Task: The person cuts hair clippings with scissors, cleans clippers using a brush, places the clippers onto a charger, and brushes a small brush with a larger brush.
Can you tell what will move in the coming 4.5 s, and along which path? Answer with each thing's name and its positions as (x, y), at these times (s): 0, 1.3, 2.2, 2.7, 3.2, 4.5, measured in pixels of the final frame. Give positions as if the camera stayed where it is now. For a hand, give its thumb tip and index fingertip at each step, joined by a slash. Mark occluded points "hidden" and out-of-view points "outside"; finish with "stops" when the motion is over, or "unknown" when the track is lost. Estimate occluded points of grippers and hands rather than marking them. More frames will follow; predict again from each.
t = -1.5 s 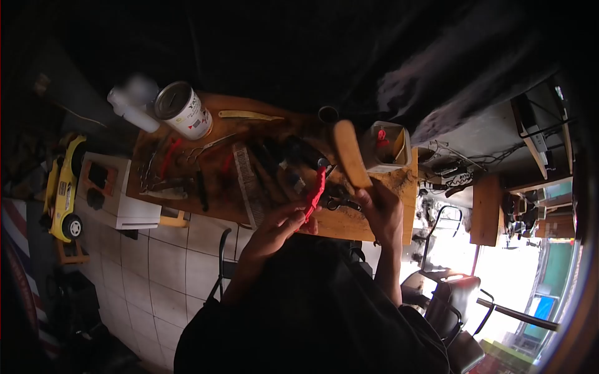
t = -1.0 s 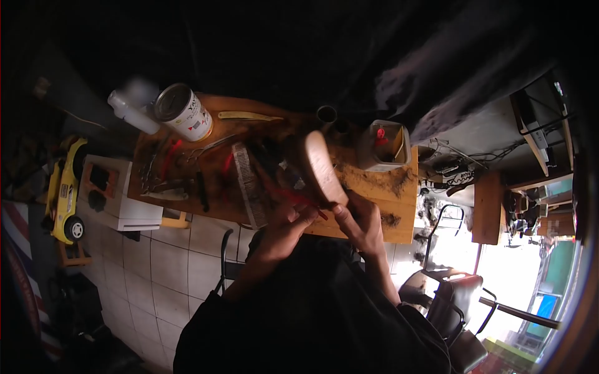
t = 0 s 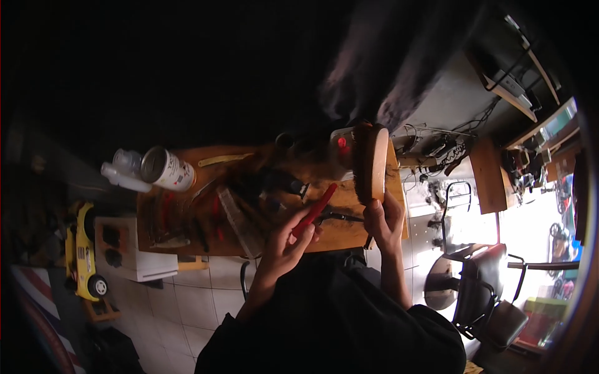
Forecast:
large wooden brush: (373, 168) (401, 169) (322, 211) (324, 206) (320, 212) (226, 233)
red hair clip: (315, 209) (325, 163) (340, 154) stops
black barber scissors: (337, 217) (337, 217) hidden hidden (295, 217) hidden
left hand: (312, 227)/(313, 205) (346, 161)/(349, 143) (305, 221)/(295, 212) (309, 235)/(303, 221) (295, 241)/(290, 208) (207, 233)/(214, 224)
right hand: (371, 200)/(367, 205) (413, 191)/(404, 188) (357, 215)/(354, 210) (351, 226)/(353, 210) (326, 236)/(327, 214) (243, 256)/(257, 244)

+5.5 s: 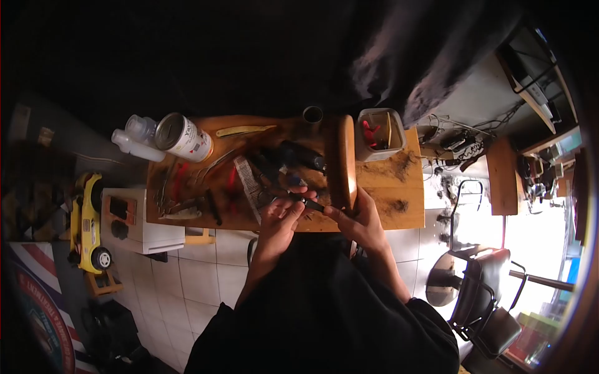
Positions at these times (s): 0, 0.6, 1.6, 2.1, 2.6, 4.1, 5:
large wooden brush: (345, 166) (301, 159) (328, 143) (328, 153) (325, 145) (267, 203) (282, 178)
black barber scissors: (301, 199) (279, 193) (289, 186) (289, 192) (288, 193) (281, 177) (246, 191)
left hand: (300, 204)/(301, 190) (274, 199)/(280, 183) (282, 202)/(287, 177) (283, 210)/(288, 182) (288, 209)/(287, 185) (280, 199)/(260, 175) (262, 192)/(258, 177)
right hand: (327, 208)/(332, 191) (316, 182)/(331, 173) (335, 177)/(347, 166) (336, 185)/(346, 170) (334, 179)/(343, 160) (301, 228)/(297, 196) (308, 208)/(311, 178)

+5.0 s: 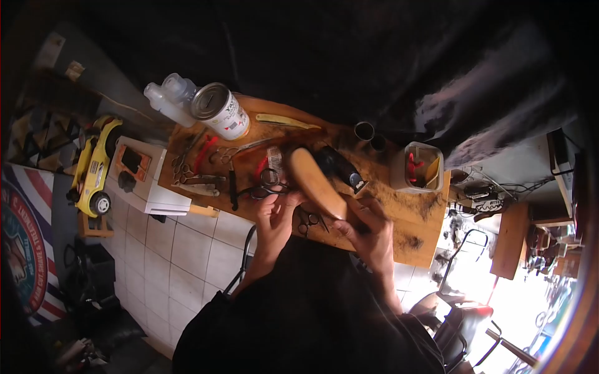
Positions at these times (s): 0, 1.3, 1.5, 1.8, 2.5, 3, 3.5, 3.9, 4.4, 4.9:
large wooden brush: (318, 187) (364, 162) (373, 162) (360, 162) (370, 186) (407, 179) (418, 187) (408, 178) (354, 187) (377, 177)
black barber scissors: (277, 189) (306, 181) (307, 180) (306, 184) (321, 206) (329, 214) (331, 219) (329, 223) (319, 206) (320, 201)
left hand: (294, 195)/(293, 178) (272, 184)/(294, 175) (282, 185)/(294, 172) (286, 187)/(289, 175) (326, 215)/(327, 196) (288, 186)/(287, 182) (313, 219)/(318, 205) (317, 229)/(322, 219) (319, 217)/(323, 208) (315, 216)/(320, 208)
right hand: (336, 225)/(348, 196) (366, 202)/(385, 180) (371, 204)/(392, 181) (363, 202)/(377, 186) (342, 210)/(356, 188) (363, 214)/(367, 200) (366, 216)/(369, 212) (366, 207)/(369, 201) (353, 236)/(373, 198) (370, 207)/(391, 184)

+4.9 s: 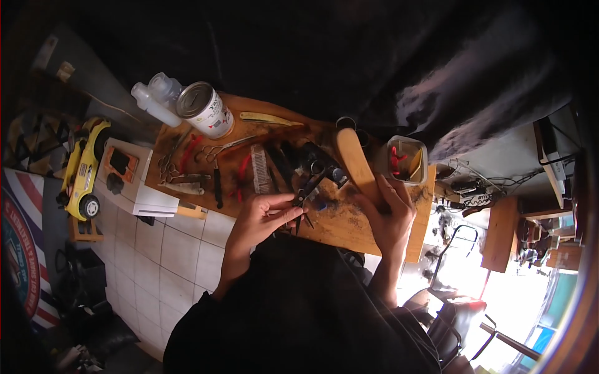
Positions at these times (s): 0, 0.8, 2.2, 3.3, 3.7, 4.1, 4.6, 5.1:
large wooden brush: (358, 170) (323, 189) (318, 219) (344, 177) (353, 168) (307, 219) (307, 230) (369, 187)
black barber scissors: (302, 195) (299, 185) (282, 175) (303, 192) (306, 195) (283, 176) (283, 176) (300, 181)
left hand: (298, 210)/(303, 203) (291, 203)/(294, 179) (280, 185)/(287, 176) (300, 200)/(314, 195) (300, 205)/(313, 198) (250, 171)/(292, 168) (254, 172)/(294, 167) (281, 197)/(299, 167)
right hand: (352, 200)/(373, 176) (332, 216)/(343, 189) (336, 246)/(339, 212) (345, 207)/(359, 180) (350, 198)/(369, 173) (325, 242)/(326, 213) (330, 250)/(330, 219) (376, 219)/(383, 196)

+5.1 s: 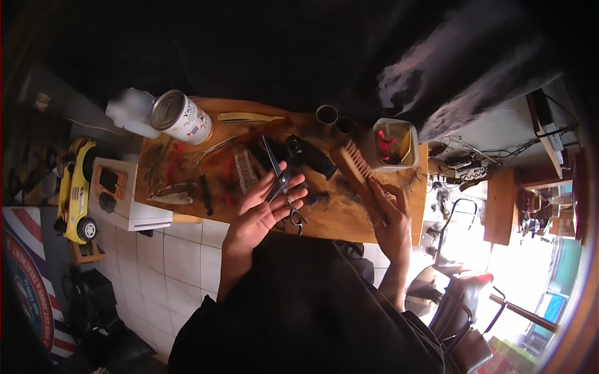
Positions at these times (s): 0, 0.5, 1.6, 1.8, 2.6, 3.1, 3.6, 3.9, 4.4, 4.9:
large wooden brush: (358, 176) (374, 177) (382, 184) stops
black barber scissors: (283, 180) (301, 194) (339, 197) (353, 200) (414, 232) (413, 235) (380, 223) (372, 220) (355, 216) (351, 217)
left hand: (264, 201)/(281, 164) (304, 211)/(306, 187) (342, 207)/(344, 195) (354, 209)/(359, 198) (413, 218)/(418, 216) (394, 237)/(402, 235) (353, 207)/(361, 196) (343, 197)/(351, 189) (297, 169)/(298, 161) (293, 156)/(298, 152)
right hand: (370, 209)/(373, 183) (390, 206)/(379, 186) (340, 231)/(357, 202) (350, 231)/(366, 202) (385, 242)/(407, 221) (393, 250)/(408, 232) (361, 251)/(375, 226) (351, 246)/(365, 218) (340, 245)/(353, 214) (336, 247)/(345, 218)

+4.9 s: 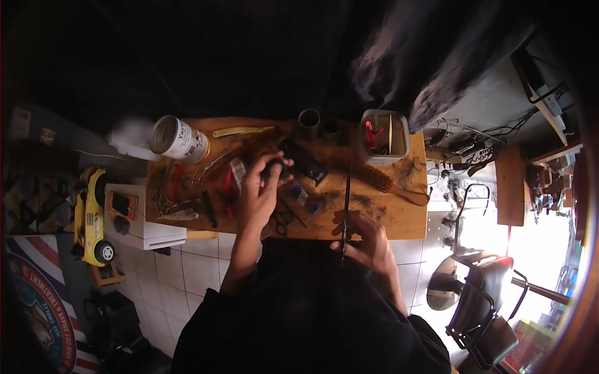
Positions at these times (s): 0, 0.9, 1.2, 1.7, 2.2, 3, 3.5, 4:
black barber scissors: (345, 215) (329, 226) (332, 225) (327, 228) (324, 226) (316, 224) (311, 228) (307, 228)
clump of dark hair clippings: (275, 168) (320, 197) (324, 201) (322, 198) (315, 193) (300, 192) (304, 208) (292, 192)
left hand: (280, 163)/(285, 158) (323, 201)/(318, 191) (323, 202)/(320, 195) (318, 199)/(315, 192) (312, 196)/(309, 190) (295, 195)/(290, 189) (301, 208)/(300, 200) (284, 196)/(283, 188)
right hand: (332, 247)/(340, 217) (317, 264)/(323, 232) (319, 260)/(324, 233) (315, 262)/(323, 234) (315, 260)/(320, 237) (309, 261)/(312, 236) (304, 264)/(308, 233) (306, 263)/(308, 238)

